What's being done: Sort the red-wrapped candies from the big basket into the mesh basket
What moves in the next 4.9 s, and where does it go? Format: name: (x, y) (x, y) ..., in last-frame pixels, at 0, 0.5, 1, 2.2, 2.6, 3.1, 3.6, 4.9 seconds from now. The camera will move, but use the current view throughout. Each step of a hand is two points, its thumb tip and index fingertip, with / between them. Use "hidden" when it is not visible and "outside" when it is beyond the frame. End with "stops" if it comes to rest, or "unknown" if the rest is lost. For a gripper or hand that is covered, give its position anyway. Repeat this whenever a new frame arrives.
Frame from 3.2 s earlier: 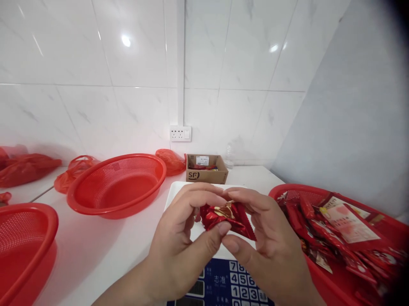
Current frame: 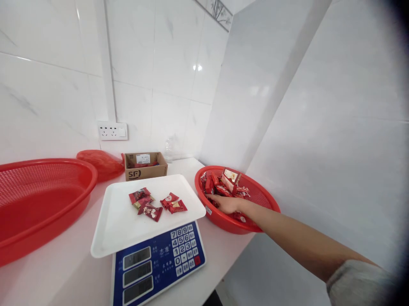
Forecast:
small orange-red candy: hidden hidden (234, 204) (151, 179) (161, 184) (166, 185) (169, 185) (156, 182)
red foil candy with yellow characters: hidden hidden hidden (132, 176) (140, 181) (146, 184) (145, 186) (148, 192)
dark red packet with black label: hidden hidden (227, 188) (182, 173) (175, 177) (180, 179) (180, 181) (177, 181)

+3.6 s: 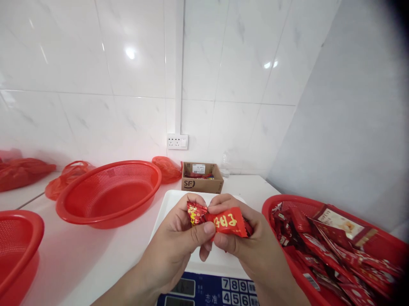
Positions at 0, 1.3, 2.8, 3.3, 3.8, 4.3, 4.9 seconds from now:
small orange-red candy: (228, 223) (210, 208) stops
red foil candy with yellow characters: (197, 213) (200, 215) (215, 224) (219, 229) (213, 224) (217, 234) (218, 216)
dark red packet with black label: (247, 227) (237, 211) (251, 236) (252, 238) (256, 235) (260, 240) (256, 220)
left hand: (215, 220)/(202, 214) (210, 218)/(201, 186) (213, 229)/(215, 224) (210, 232)/(217, 223) (197, 228)/(207, 219) (208, 228)/(221, 224) (208, 220)/(210, 193)
right hand: (213, 236)/(214, 216) (214, 206)/(209, 204) (218, 228)/(215, 220) (211, 237)/(215, 223) (224, 238)/(221, 218) (223, 225)/(229, 240) (229, 210)/(230, 220)

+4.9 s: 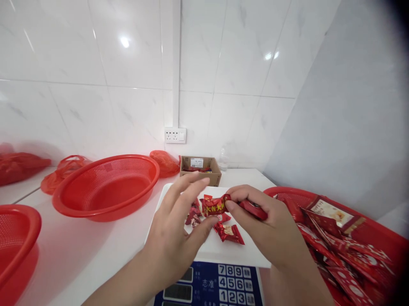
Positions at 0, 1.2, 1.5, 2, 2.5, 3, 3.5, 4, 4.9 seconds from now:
red foil candy with yellow characters: (215, 207) (212, 231) (210, 235) (217, 229) (208, 229) (207, 224) (207, 216) (210, 209) (213, 217)
dark red packet with black label: (253, 210) (271, 253) (268, 256) (261, 227) (251, 226) (249, 222) (243, 218) (255, 218) (259, 217)
left hand: (206, 211)/(208, 184) (216, 232)/(213, 215) (209, 240)/(190, 225) (228, 260)/(198, 211) (204, 250)/(197, 213) (192, 233)/(196, 211) (195, 209)/(200, 201) (205, 207)/(203, 195) (198, 209)/(203, 199)
right hand: (226, 200)/(228, 210) (238, 232)/(226, 236) (234, 234)/(222, 240) (228, 234)/(226, 226) (222, 227)/(226, 223) (227, 226)/(220, 224) (218, 217)/(219, 218) (222, 209)/(221, 214) (223, 209)/(225, 215)

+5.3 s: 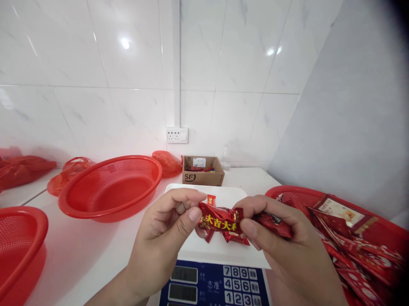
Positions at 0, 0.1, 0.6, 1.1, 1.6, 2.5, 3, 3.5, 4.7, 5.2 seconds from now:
red foil candy with yellow characters: (220, 221) (220, 221) (219, 225) (216, 226) (219, 226) (220, 231) (220, 231) (221, 231) (223, 227) (226, 225)
dark red packet with black label: (272, 224) (274, 226) (270, 239) (271, 240) (273, 237) (276, 241) (274, 244) (277, 243) (280, 239) (267, 238)
left hand: (203, 209)/(206, 200) (203, 206)/(208, 199) (213, 212)/(211, 206) (223, 229)/(215, 209) (219, 231)/(214, 210) (226, 246)/(219, 205) (227, 243)/(214, 209) (227, 244)/(215, 202) (223, 236)/(215, 214) (221, 233)/(219, 217)
right hand: (231, 217)/(236, 224) (231, 218)/(238, 228) (230, 224)/(229, 230) (233, 222)/(230, 231) (235, 218)/(233, 224) (236, 222)/(234, 234) (232, 224)/(231, 237) (237, 224)/(234, 234) (242, 219)/(239, 232) (227, 230)/(221, 212)

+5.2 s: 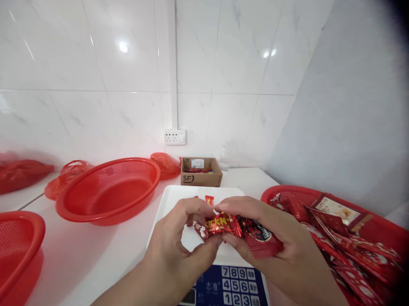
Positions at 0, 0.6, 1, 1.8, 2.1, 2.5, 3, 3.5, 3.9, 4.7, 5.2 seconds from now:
red foil candy with yellow characters: (221, 224) (221, 231) (219, 231) (215, 231) (218, 238) (218, 239) (215, 235) (214, 231) (219, 236) (215, 227) (215, 222)
dark red packet with black label: (259, 236) (259, 244) (260, 241) (267, 240) (266, 246) (266, 245) (272, 238) (273, 237) (269, 244) (273, 235) (274, 229)
left hand: (217, 233)/(214, 217) (211, 234)/(204, 225) (213, 235)/(208, 227) (210, 228)/(207, 215) (221, 234)/(216, 219) (218, 232)/(208, 219) (235, 255)/(219, 234) (229, 242)/(220, 225) (217, 231)/(218, 222) (229, 238)/(218, 220) (222, 231)/(216, 217)
right hand: (222, 230)/(215, 212) (225, 232)/(236, 239) (222, 231)/(221, 224) (231, 226)/(230, 238) (226, 230)/(228, 244) (225, 229)/(226, 239) (230, 222)/(233, 233) (234, 222)/(236, 234) (227, 226)/(228, 238) (234, 220)/(236, 228) (231, 218)/(235, 222)

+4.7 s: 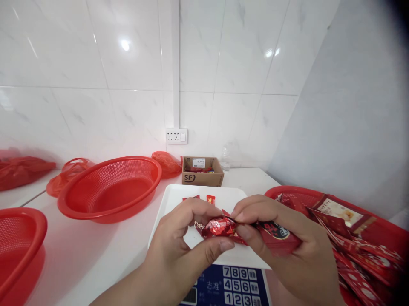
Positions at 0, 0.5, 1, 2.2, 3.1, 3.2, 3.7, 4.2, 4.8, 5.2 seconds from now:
red foil candy with yellow characters: (219, 227) (218, 222) (224, 222) (229, 226) (235, 222) (238, 228) (225, 211) (217, 206) (207, 201) (204, 207)
dark red packet with black label: (279, 236) (279, 230) (256, 229) (257, 235) (265, 232) (270, 236) (254, 224) (251, 218) (252, 223) (256, 243)
left hand: (233, 238)/(222, 219) (227, 230)/(220, 216) (215, 215)/(208, 210) (221, 219)/(215, 210) (218, 213)/(212, 205) (219, 213)/(212, 206) (216, 207)/(210, 203) (219, 212)/(221, 206) (214, 202)/(210, 200) (211, 206)/(208, 207)
right hand: (238, 220)/(240, 228) (235, 218)/(239, 222) (210, 235)/(215, 215) (208, 233)/(217, 228) (215, 228)/(218, 221) (216, 228)/(220, 220) (213, 218)/(217, 220) (215, 215)/(216, 211) (214, 217)/(214, 202) (220, 223)/(217, 227)

